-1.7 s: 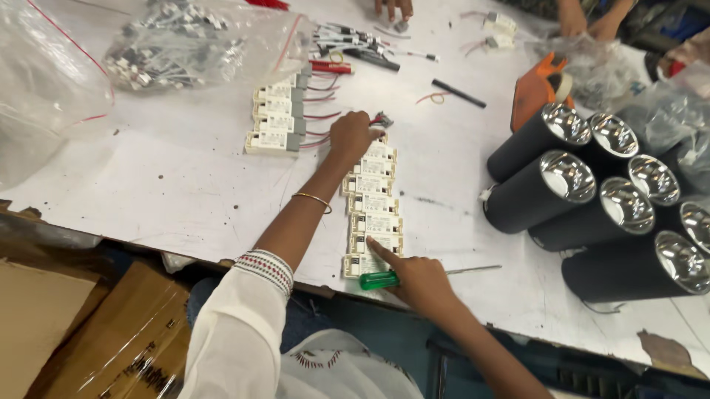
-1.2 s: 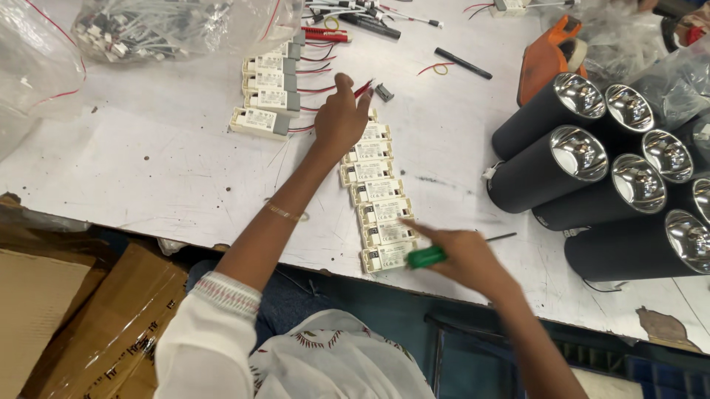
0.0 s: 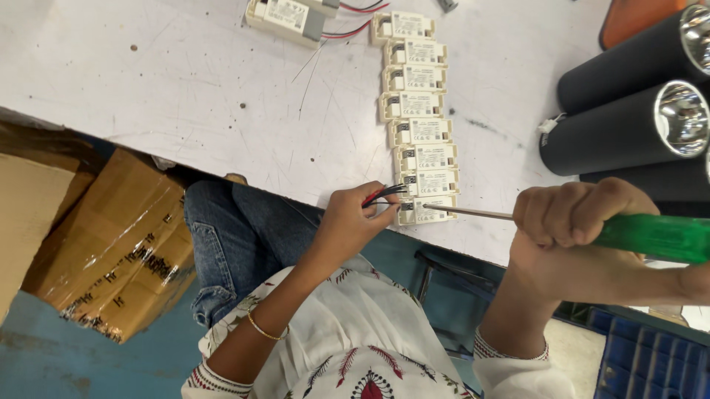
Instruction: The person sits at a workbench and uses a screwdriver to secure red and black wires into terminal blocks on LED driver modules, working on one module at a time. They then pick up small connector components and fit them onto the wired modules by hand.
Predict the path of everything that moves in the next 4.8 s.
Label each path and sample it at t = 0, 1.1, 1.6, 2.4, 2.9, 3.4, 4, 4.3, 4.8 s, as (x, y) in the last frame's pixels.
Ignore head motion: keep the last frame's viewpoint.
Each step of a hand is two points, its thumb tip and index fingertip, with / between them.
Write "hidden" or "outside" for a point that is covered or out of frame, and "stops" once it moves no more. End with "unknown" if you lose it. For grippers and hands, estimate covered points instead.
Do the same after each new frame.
green-handled screwdriver: (588, 227) (542, 239) (534, 237) (568, 219) (562, 197) (535, 184) (541, 184) (540, 185) (567, 144)
bunch of red and black wires: (377, 196) (373, 202) (378, 209) (379, 193) (384, 177) (384, 167) (385, 173) (388, 179) (359, 128)
short black wire: (385, 203) hidden hidden hidden (371, 224) stops
short black wire: hidden hidden hidden hidden hidden (338, 196) (332, 191) (318, 201) (296, 218)
left hand: (392, 206)/(392, 199) (389, 208)/(382, 205) (393, 216)/(387, 205) (384, 195)/(387, 200) (394, 177)/(388, 169) (399, 183)/(392, 181) (400, 183)/(394, 180) (403, 187)/(399, 181) (363, 130)/(374, 142)
right hand: outside/(587, 244) (681, 309)/(549, 256) outside/(541, 249) outside/(580, 233) outside/(574, 208) (708, 227)/(550, 193) (693, 220)/(549, 192) outside/(551, 198) outside/(577, 164)

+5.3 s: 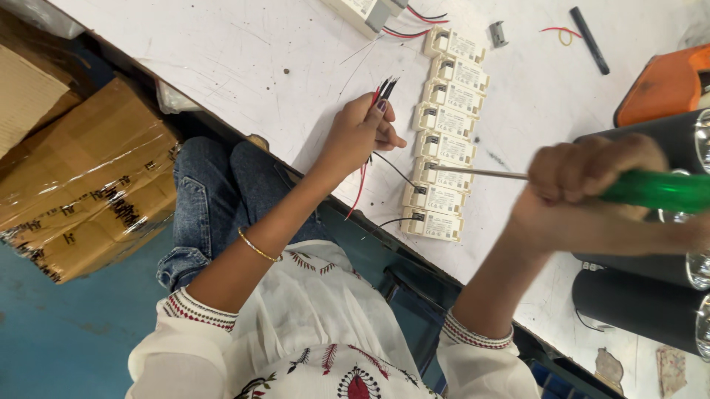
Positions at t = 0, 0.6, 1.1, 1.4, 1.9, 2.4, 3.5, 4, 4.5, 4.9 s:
green-handled screwdriver: (593, 184) (417, 191) (431, 178) (433, 179) (463, 191) (464, 180) (462, 172) (467, 180) (664, 223) (603, 179)
bunch of red and black wires: (376, 103) (368, 97) (356, 152) (369, 155) (363, 129) (387, 148) (382, 153) (370, 141) (373, 132) (393, 153)
left hand: (378, 104)/(389, 119) (370, 90)/(383, 107) (373, 171)/(350, 157) (357, 174)/(356, 168) (379, 145)/(383, 146) (401, 162)/(407, 164) (392, 154)/(401, 172) (394, 152)/(395, 155) (390, 145)/(388, 147) (405, 167)/(404, 162)
right hand: outside/(594, 195) (391, 174)/(405, 182) (401, 164)/(411, 167) (403, 170)/(407, 166) (425, 172)/(418, 159) (421, 158)/(421, 156) (413, 155)/(411, 141) (423, 164)/(422, 155) (666, 171)/(637, 167) (628, 132)/(585, 151)

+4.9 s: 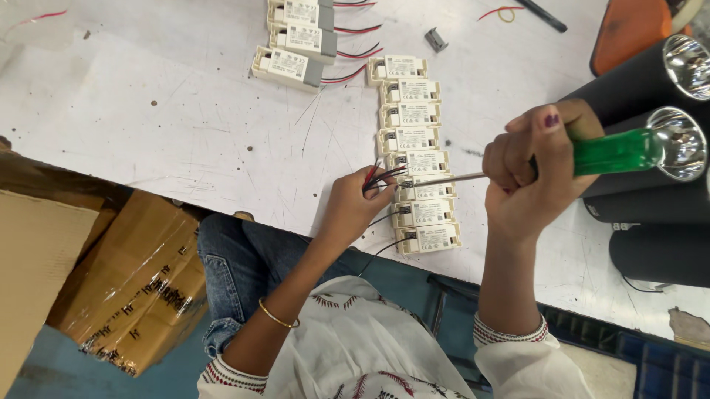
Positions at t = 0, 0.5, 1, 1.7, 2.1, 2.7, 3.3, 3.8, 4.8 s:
green-handled screwdriver: (549, 163) (530, 161) (530, 153) (549, 134) (524, 119) (510, 110) (505, 102) (524, 103) (498, 90)
bunch of red and black wires: (375, 181) (379, 177) (387, 181) (359, 143) (339, 115) (379, 143) (392, 149) (393, 150) (375, 123)
left hand: (389, 190)/(388, 185) (394, 189)/(391, 184) (401, 188)/(396, 180) (365, 145)/(372, 153) (350, 116)/(348, 114) (394, 151)/(384, 147) (402, 157)/(394, 152) (402, 150)/(399, 146) (393, 126)/(382, 124)
right hand: (554, 115)/(526, 141) (527, 117)/(509, 145) (531, 109)/(525, 141) (563, 84)/(552, 107) (528, 66)/(520, 94) (500, 61)/(496, 91) (492, 56)/(496, 87) (514, 59)/(514, 86) (499, 36)/(495, 68)

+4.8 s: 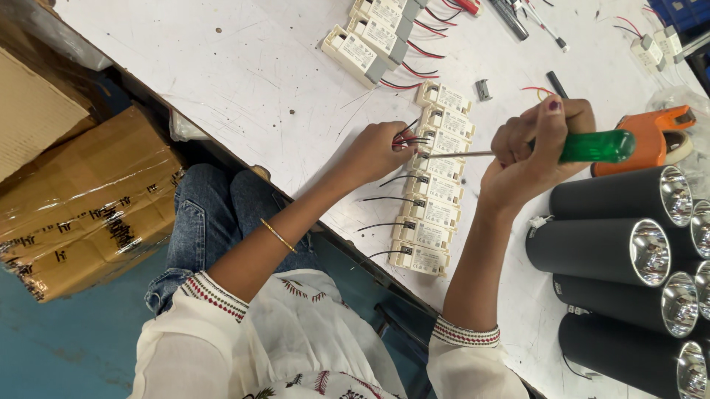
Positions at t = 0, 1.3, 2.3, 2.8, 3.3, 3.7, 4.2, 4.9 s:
green-handled screwdriver: (538, 150) (555, 139) (541, 137) (540, 136) (534, 138) (531, 129) (567, 141) (548, 137)
bunch of red and black wires: (401, 140) (401, 137) (402, 137) (406, 137) (407, 137) (413, 144) (390, 101) (419, 137)
short red wire: hidden (421, 149) hidden hidden hidden hidden (401, 143) (401, 143)
left hand: (417, 149)/(406, 144) (412, 145)/(407, 142) (411, 151)/(404, 146) (416, 152)/(411, 145) (416, 152)/(410, 147) (421, 154)/(416, 147) (398, 108)/(397, 106) (423, 149)/(419, 141)
right hand: (559, 104)/(542, 131) (581, 93)/(561, 121) (562, 88)/(545, 115) (560, 87)/(545, 115) (545, 88)/(534, 118) (543, 80)/(533, 109) (596, 95)/(579, 117) (568, 92)/(551, 117)

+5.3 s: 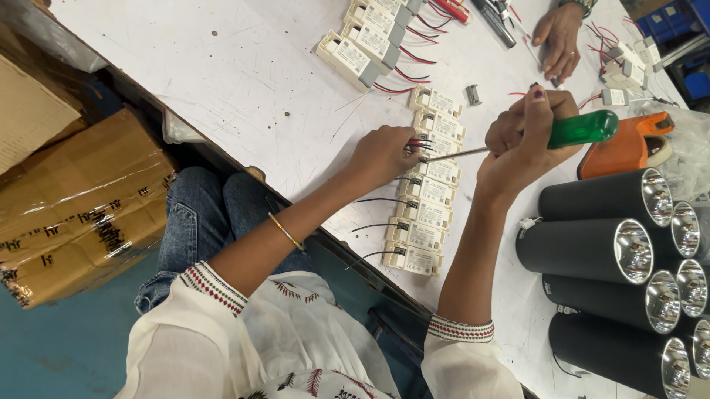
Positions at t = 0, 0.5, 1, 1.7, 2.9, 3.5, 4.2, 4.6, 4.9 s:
green-handled screwdriver: (531, 139) (532, 147) (526, 149) (528, 139) (563, 101) (546, 107) (530, 110) stops
bunch of red and black wires: (412, 144) (407, 149) (409, 150) (411, 153) (402, 86) (381, 119) stops
left hand: (416, 156)/(412, 149) (414, 158)/(410, 149) (416, 158)/(413, 149) (416, 162)/(414, 155) (410, 94)/(405, 95) (394, 135)/(387, 132) (391, 129)/(385, 129) stops
right hand: (542, 94)/(532, 122) (548, 103)/(538, 128) (534, 102)/(524, 131) (537, 94)/(530, 123) (658, 74)/(569, 78) (625, 91)/(547, 114) (602, 90)/(522, 115) (599, 90)/(520, 115) (590, 87)/(517, 114)

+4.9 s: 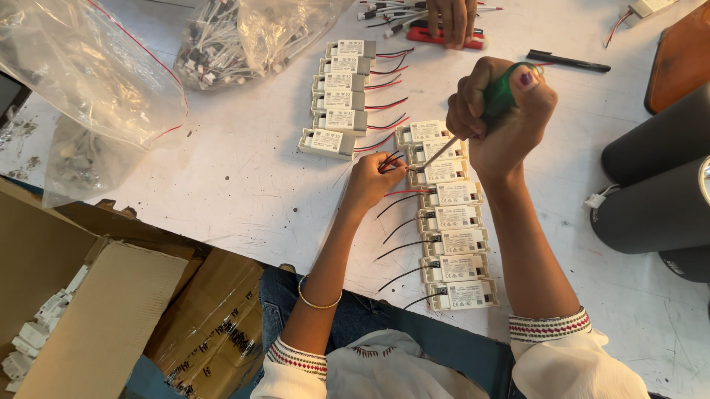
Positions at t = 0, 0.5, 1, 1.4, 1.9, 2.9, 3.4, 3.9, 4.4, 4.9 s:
green-handled screwdriver: (481, 114) (474, 117) (477, 113) (478, 111) (494, 103) (506, 96) stops
bunch of red and black wires: (388, 162) (388, 162) (391, 162) (399, 167) (393, 161) (399, 132) (399, 134) (403, 139) (404, 139) (410, 141)
left hand: (404, 170)/(400, 171) (404, 170)/(400, 172) (407, 170)/(402, 171) (415, 170)/(410, 168) (406, 160)/(405, 162) (409, 134)/(404, 138) (413, 137)/(406, 136) (413, 146)/(408, 145) stops
right hand: (529, 68)/(484, 119) (511, 73)/(473, 122) (526, 61)/(480, 115) (528, 55)/(484, 113) (548, 47)/(500, 104) (578, 56)/(515, 101) (568, 60)/(508, 105) (581, 53)/(517, 99) (564, 57)/(508, 100) (572, 51)/(512, 98)

